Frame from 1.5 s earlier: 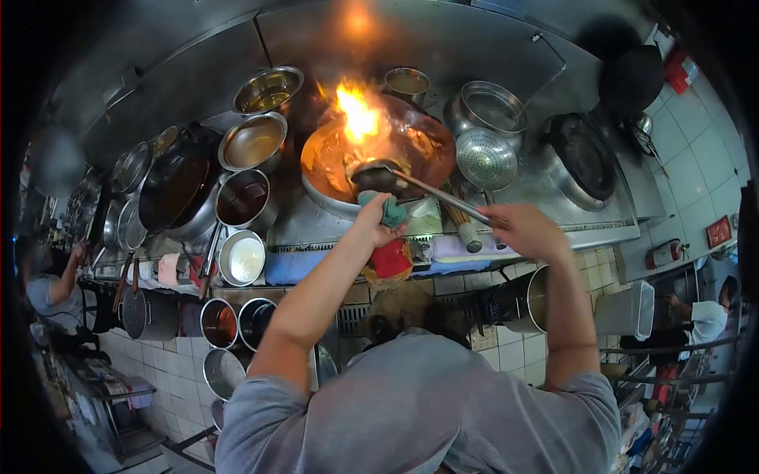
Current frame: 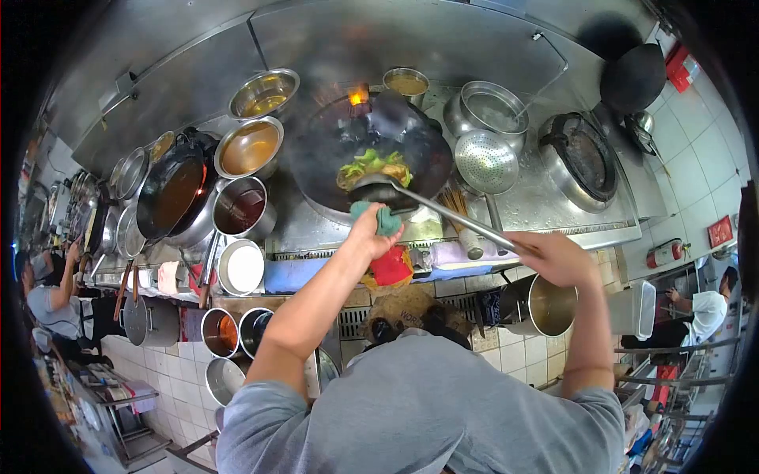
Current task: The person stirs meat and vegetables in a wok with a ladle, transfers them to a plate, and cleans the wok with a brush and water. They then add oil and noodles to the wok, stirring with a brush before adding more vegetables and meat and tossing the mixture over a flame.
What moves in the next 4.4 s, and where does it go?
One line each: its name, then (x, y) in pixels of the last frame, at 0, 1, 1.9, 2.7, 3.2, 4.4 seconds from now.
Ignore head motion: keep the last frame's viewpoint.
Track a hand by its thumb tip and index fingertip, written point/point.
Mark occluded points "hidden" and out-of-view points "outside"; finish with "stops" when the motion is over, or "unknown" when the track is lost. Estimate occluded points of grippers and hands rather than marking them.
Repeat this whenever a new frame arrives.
black wok with loop handles: (372, 154) (377, 170) (396, 177) (379, 165) (374, 175) (573, 352)
long metal ladle with wooden grip: (434, 207) (417, 173) (436, 184) (437, 196) (426, 213) (579, 416)
green cloth: (378, 218) (381, 253) (387, 240) (376, 247) (371, 264) (508, 371)
stir-fried green peppers and meat: (374, 171) (371, 137) (399, 165) (380, 161) (388, 139) (590, 347)
left hand: (382, 203)/(385, 208) (388, 236)/(389, 237) (396, 223)/(395, 225) (383, 239)/(377, 237) (385, 252)/(382, 252) (517, 371)/(514, 375)
right hand: (524, 256)/(506, 230) (474, 220)/(463, 201) (470, 183)/(465, 191) (485, 203)/(478, 210) (478, 287)/(471, 281) (552, 452)/(554, 435)

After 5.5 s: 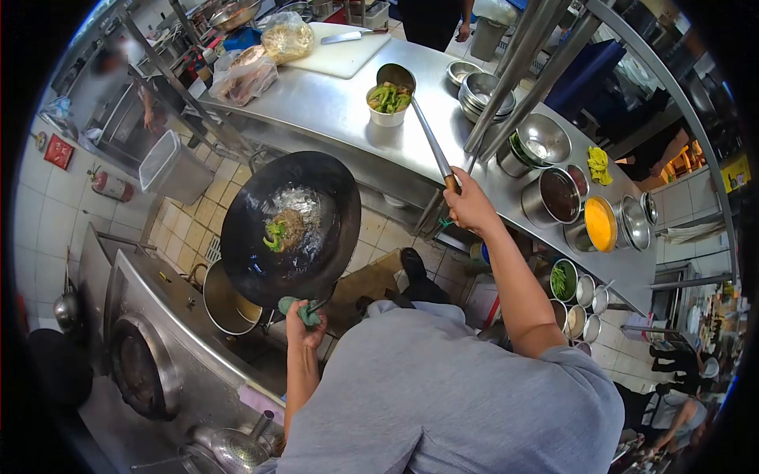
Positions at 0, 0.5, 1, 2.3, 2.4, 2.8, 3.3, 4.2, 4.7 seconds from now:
black wok with loop handles: (291, 230) (291, 229) (297, 214) (309, 245) (306, 247) (302, 265) (311, 255) (296, 263) (299, 263)
long metal ladle with wooden grip: (425, 128) (430, 119) (336, 203) (324, 285) (326, 286) (335, 248) (318, 287) (419, 127) (440, 119)
green cloth: (300, 310) (302, 303) (311, 290) (314, 300) (312, 302) (297, 339) (311, 312) (302, 333) (309, 327)
left hand: (304, 298)/(306, 298) (305, 291)/(306, 292) (314, 277)/(315, 279) (318, 289)/(317, 290) (316, 291)/(315, 292) (302, 325)/(303, 329) (315, 301)/(315, 303) (304, 319)/(307, 323) (310, 312)/(314, 315)
right hand: (445, 192)/(448, 172) (447, 191)/(455, 167) (389, 256)/(382, 232) (386, 294)/(374, 290) (401, 295)/(384, 297) (385, 279)/(377, 262) (377, 291)/(364, 295) (454, 187)/(455, 162) (470, 194)/(470, 177)

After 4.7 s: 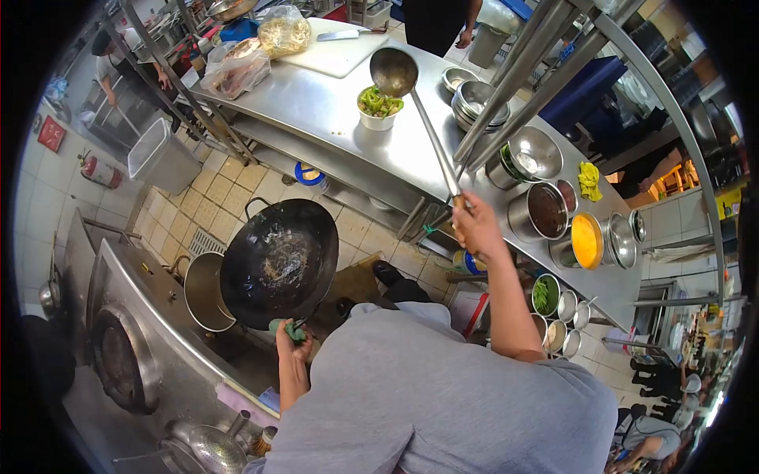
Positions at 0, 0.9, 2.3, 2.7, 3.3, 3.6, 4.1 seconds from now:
black wok with loop handles: (280, 263) (219, 441) outside stops
long metal ladle with wooden grip: (429, 128) (229, 271) outside outside outside outside outside
green cloth: (287, 329) (313, 449) (408, 359) (365, 301) (435, 357) (433, 374) outside
left hand: (289, 315)/(292, 318) (297, 444)/(303, 444) (399, 371)/(396, 361) (364, 315)/(368, 307) (419, 352)/(422, 352) (420, 377)/(421, 376) outside
right hand: (455, 207)/(456, 189) (327, 267)/(327, 282) outside outside (188, 468)/(182, 463) outside outside

